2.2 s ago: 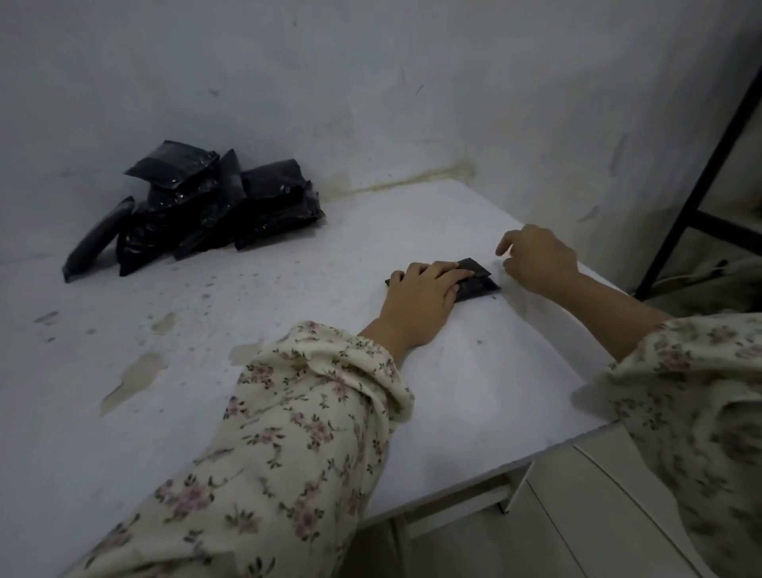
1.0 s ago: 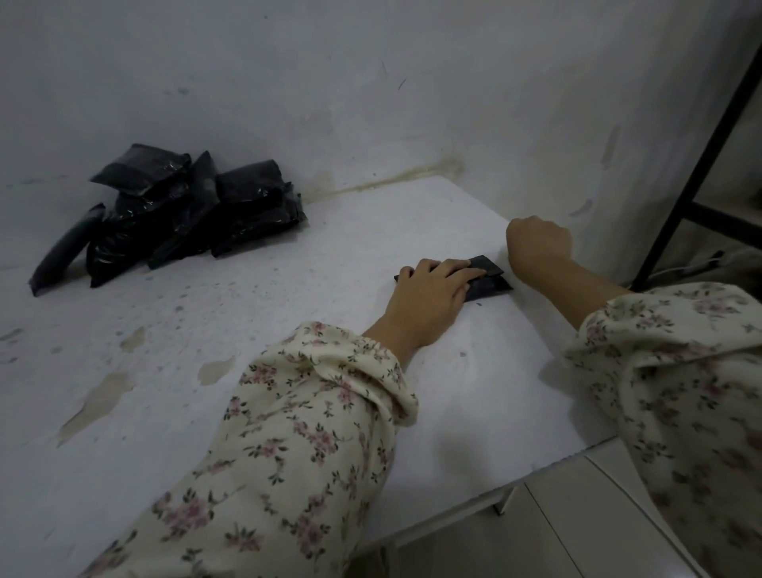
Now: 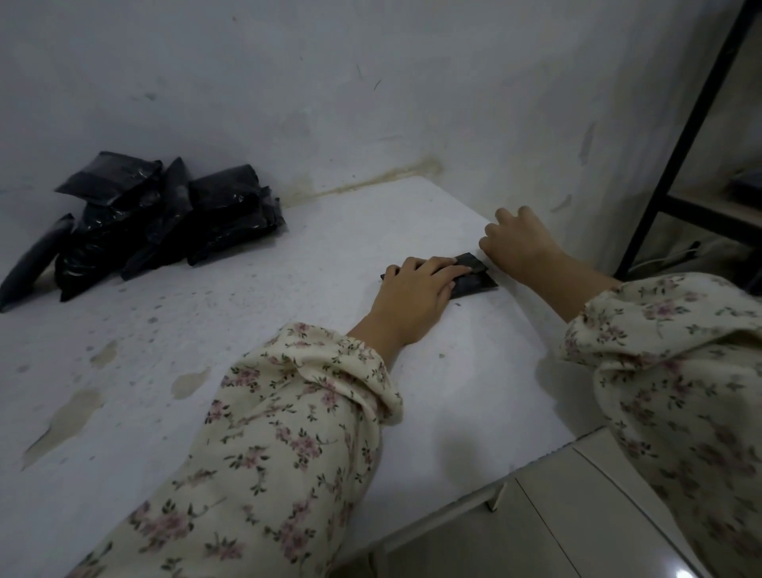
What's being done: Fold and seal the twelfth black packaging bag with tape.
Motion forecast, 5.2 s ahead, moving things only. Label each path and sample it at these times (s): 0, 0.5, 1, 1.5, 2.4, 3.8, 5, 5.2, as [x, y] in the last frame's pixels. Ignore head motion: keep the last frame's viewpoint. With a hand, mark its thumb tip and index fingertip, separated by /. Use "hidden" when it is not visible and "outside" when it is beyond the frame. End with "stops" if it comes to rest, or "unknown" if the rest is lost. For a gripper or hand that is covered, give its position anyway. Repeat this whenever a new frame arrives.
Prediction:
small black plastic packaging bag: [460, 277] [460, 280] [460, 279] [465, 278] [471, 280] [455, 296] [543, 299] [527, 308]
left hand: [447, 280]/[463, 264] [446, 280]/[461, 263] [451, 281]/[463, 265] [457, 282]/[468, 268] [464, 290]/[469, 283] [486, 329]/[475, 269] [566, 280]/[557, 282] [532, 254]/[521, 249]
right hand: [501, 245]/[496, 245] [507, 256]/[502, 249] [510, 253]/[502, 251] [515, 249]/[503, 248] [554, 260]/[537, 259] [538, 271]/[532, 279] [555, 236]/[525, 238] [563, 237]/[532, 225]

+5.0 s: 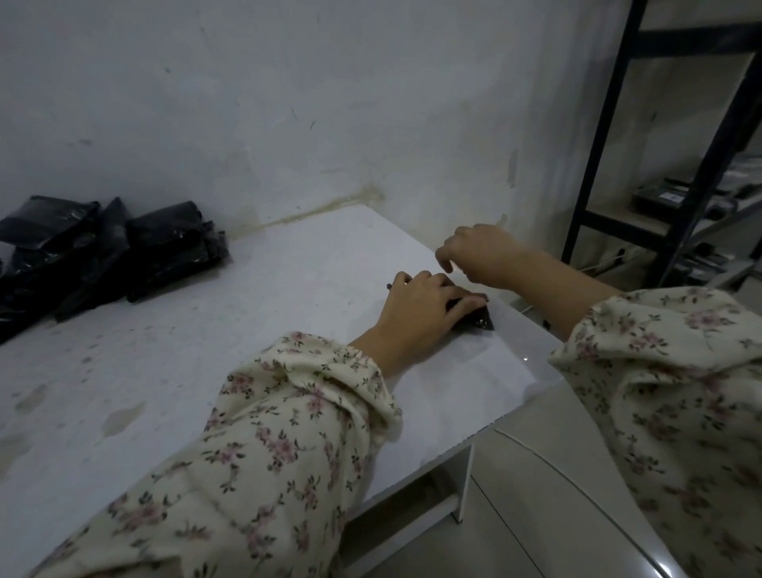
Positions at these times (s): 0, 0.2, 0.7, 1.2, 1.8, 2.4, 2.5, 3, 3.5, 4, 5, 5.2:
small black plastic packaging bag: [458, 310] [449, 319] [452, 326] [453, 327] [456, 328] [457, 327] [457, 327] [459, 325] [460, 317] [459, 317] [411, 331] [347, 341]
strip of clear tape: hidden hidden hidden [461, 262] [473, 270] [471, 270] [471, 270] [472, 265] [475, 264] [496, 251] [412, 239] [338, 242]
left hand: [473, 292]/[471, 294] [448, 271]/[441, 267] [468, 262]/[452, 259] [462, 264]/[463, 270] [460, 264]/[469, 268] [458, 261]/[465, 257] [458, 261]/[465, 255] [457, 257]/[461, 253] [461, 249]/[467, 249] [470, 257]/[482, 249] [404, 298]/[403, 240] [336, 301]/[327, 244]
right hand: [467, 254]/[444, 257] [473, 254]/[447, 245] [476, 251]/[453, 241] [481, 264]/[456, 248] [477, 294]/[474, 286] [473, 294]/[481, 287] [473, 295]/[480, 287] [480, 277]/[479, 279] [481, 277]/[478, 279] [513, 265]/[507, 265] [409, 302]/[418, 219] [347, 306]/[343, 227]

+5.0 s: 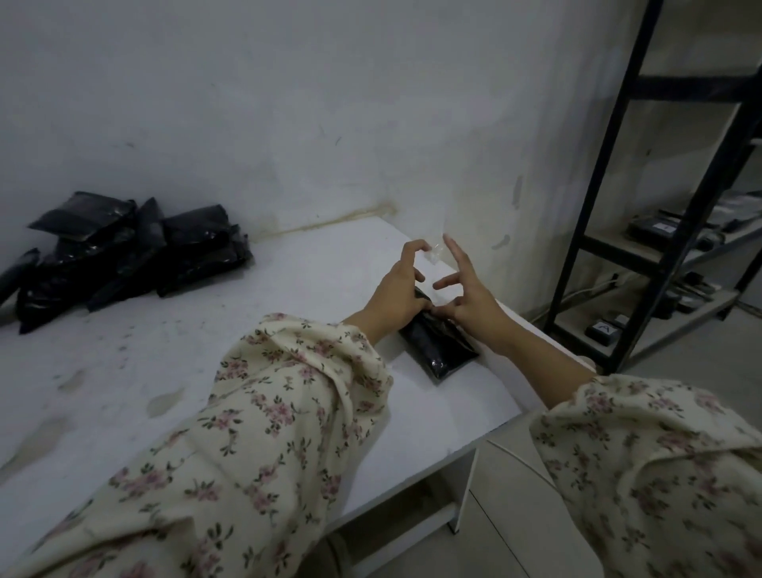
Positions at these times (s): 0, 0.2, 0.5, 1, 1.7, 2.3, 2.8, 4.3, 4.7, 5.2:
small black plastic packaging bag: [431, 336] [372, 341] [207, 373] [52, 425] [14, 440] outside outside outside outside outside
strip of clear tape: [436, 251] [370, 250] [187, 276] [7, 369] outside outside [13, 346] [3, 318] outside outside
left hand: [425, 305]/[427, 252] [364, 304]/[359, 251] [194, 336]/[165, 291] [20, 394]/outside outside outside outside outside outside outside
right hand: [430, 308]/[443, 234] [374, 309]/[375, 236] [214, 341]/[201, 267] [53, 370]/[53, 333] [21, 427]/outside outside [11, 344]/[0, 342] outside outside outside

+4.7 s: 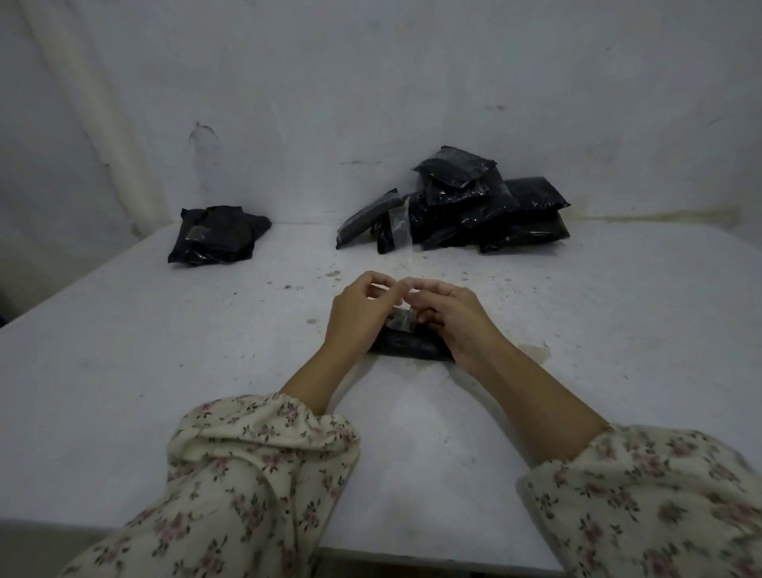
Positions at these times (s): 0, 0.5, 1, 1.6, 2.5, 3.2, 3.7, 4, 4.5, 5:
strip of clear tape: [402, 256] [384, 264] [391, 266] [383, 280] [436, 303] [408, 300] [376, 291] [385, 299] stops
left hand: [410, 273]/[401, 283] [401, 285]/[400, 289] [404, 291]/[405, 294] [404, 293]/[406, 296] [405, 304]/[408, 309] [409, 292]/[419, 294] [405, 283]/[406, 283] [394, 296]/[403, 292] [378, 323]/[396, 317] [323, 261]/[373, 315]
right hand: [403, 298]/[400, 287] [408, 289]/[406, 297] [404, 296]/[405, 300] [422, 296]/[417, 299] [423, 293]/[421, 292] [420, 283]/[402, 292] [421, 253]/[384, 311] [417, 265]/[401, 302] [425, 280]/[424, 284] [430, 285]/[431, 295]

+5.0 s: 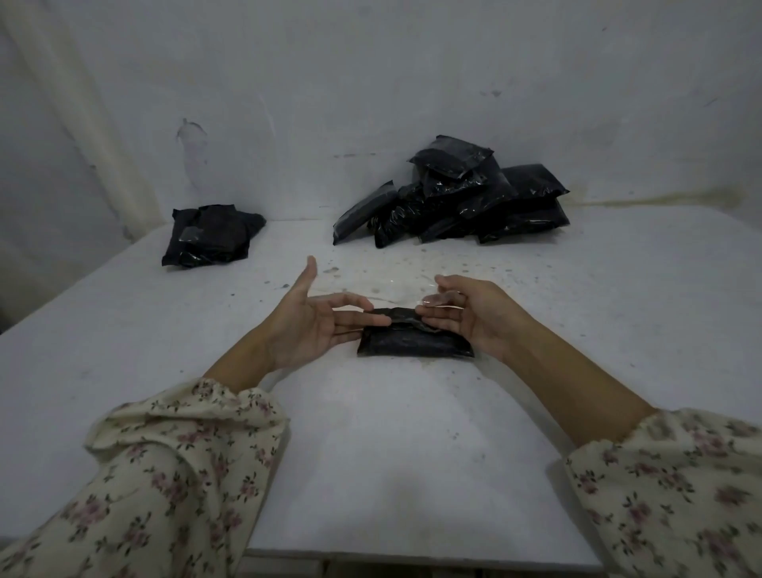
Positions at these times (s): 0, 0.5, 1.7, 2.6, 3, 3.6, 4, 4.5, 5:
strip of clear tape: [383, 299] [386, 294] [388, 293] [377, 276] [395, 294] [401, 275] [389, 281] [415, 294] [418, 325]
left hand: [321, 259]/[375, 313] [325, 257]/[358, 294] [333, 292]/[322, 335] [315, 276]/[302, 272] [345, 302]/[352, 308] [330, 279]/[362, 298] [345, 283]/[350, 289] [353, 272]/[359, 274] [358, 306]/[358, 312]
right hand: [431, 279]/[434, 290] [439, 282]/[447, 289] [444, 274]/[448, 284] [443, 289]/[433, 267] [447, 279]/[445, 282] [466, 257]/[468, 272] [447, 290]/[453, 293] [458, 305]/[460, 308] [472, 313]/[470, 316]

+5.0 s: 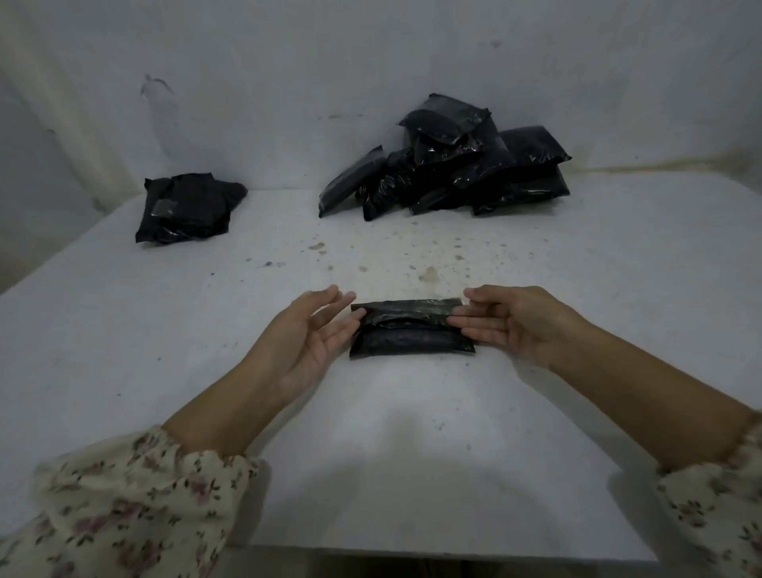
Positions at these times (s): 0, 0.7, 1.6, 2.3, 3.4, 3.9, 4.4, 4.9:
small black plastic packaging bag: [411, 328] [412, 334] [411, 338] [413, 336] [438, 330] [446, 321] [442, 319] [440, 300]
strip of clear tape: [405, 310] [407, 322] [410, 333] [410, 333] [430, 324] [444, 319] [440, 316] [437, 300]
left hand: [341, 291]/[341, 298] [340, 329]/[345, 328] [340, 346]/[331, 351] [340, 346]/[329, 353] [375, 294]/[374, 300] [388, 264]/[389, 280] [401, 274]/[394, 293] [405, 311]/[395, 316]
right hand: [462, 296]/[460, 300] [461, 317]/[468, 317] [459, 327]/[470, 330] [441, 301]/[451, 275] [425, 332]/[428, 312] [413, 293]/[406, 275] [404, 289]/[401, 271] [407, 264]/[405, 245]

